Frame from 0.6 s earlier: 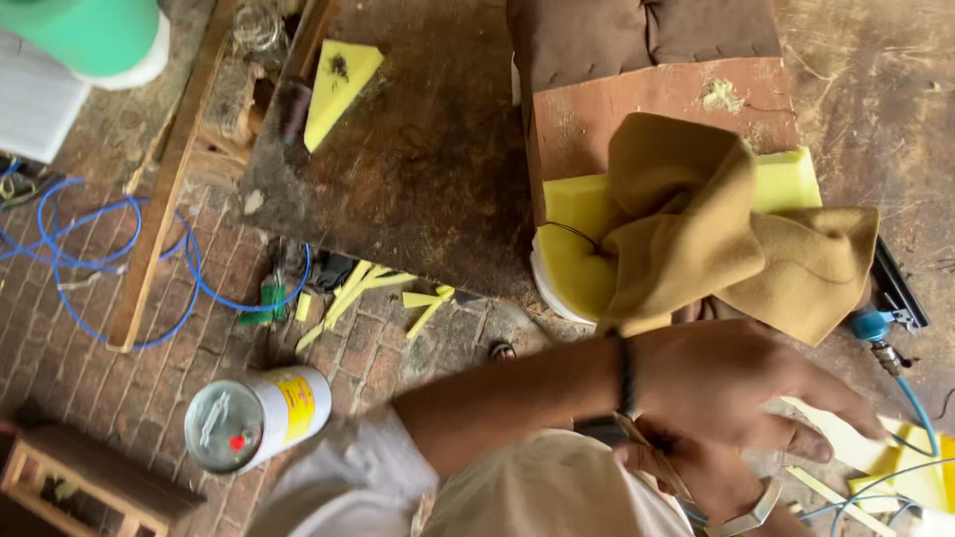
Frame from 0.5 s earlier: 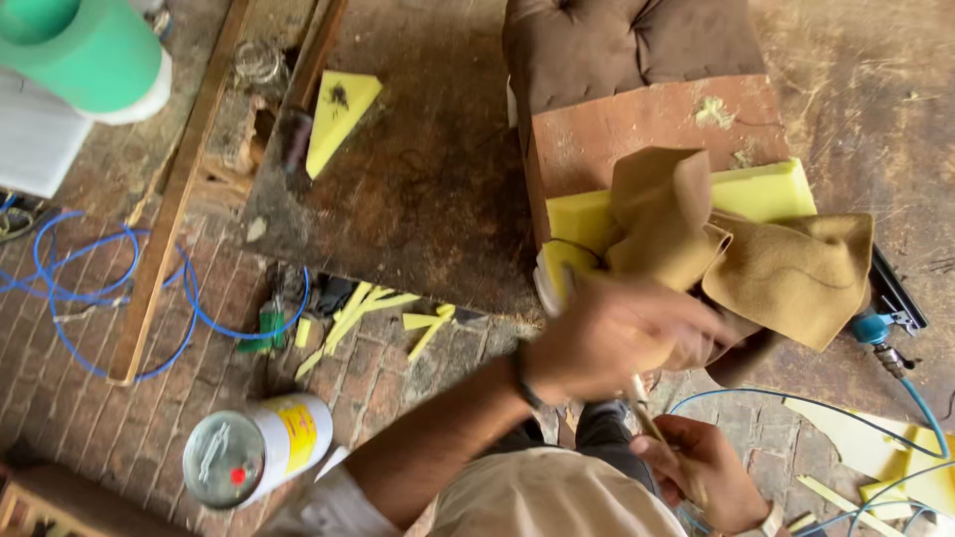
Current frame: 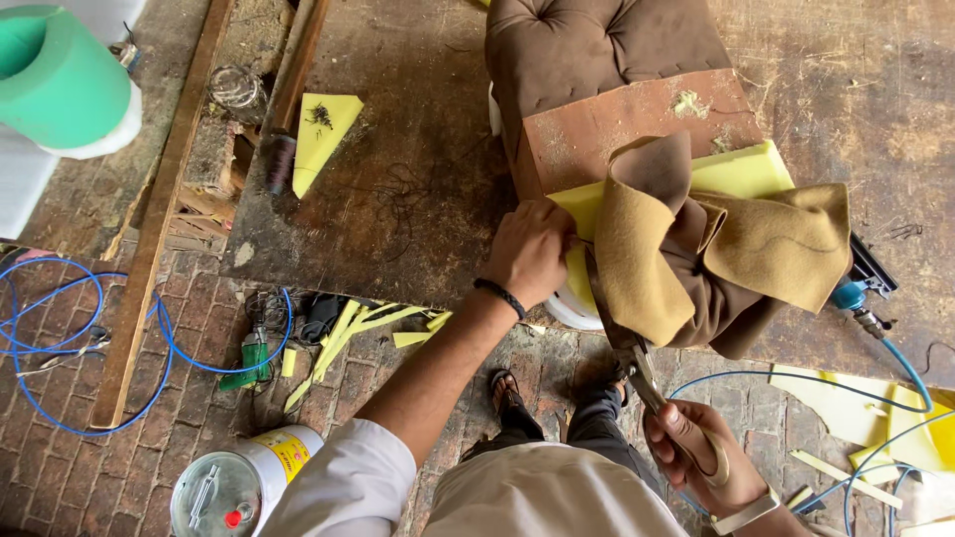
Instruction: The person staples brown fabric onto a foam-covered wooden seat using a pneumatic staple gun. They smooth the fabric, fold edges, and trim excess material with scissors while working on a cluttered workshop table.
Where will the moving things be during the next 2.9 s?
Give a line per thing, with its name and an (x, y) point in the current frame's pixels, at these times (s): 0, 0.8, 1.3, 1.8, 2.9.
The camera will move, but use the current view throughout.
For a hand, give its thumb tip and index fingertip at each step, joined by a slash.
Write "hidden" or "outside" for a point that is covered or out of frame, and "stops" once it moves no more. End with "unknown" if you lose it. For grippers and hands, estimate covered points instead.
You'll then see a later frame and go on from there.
large brass-handled scissors: (645, 380) (770, 427) (807, 378) (746, 346) (731, 337)
foam-covered wooden seat: (639, 137) (649, 155) (700, 136) stops
brown fabric with tan backing: (701, 246) (701, 246) (631, 204) (598, 200) (598, 200)
left hand: (562, 239)/(565, 231) (675, 401)/(651, 350) (660, 147)/(602, 128) (621, 294)/(612, 299) (625, 279)/(620, 282)
right hand: (669, 407)/(662, 442) (785, 503)/(779, 504) (861, 442)/(850, 446) (802, 378)/(802, 393) (780, 364)/(782, 381)

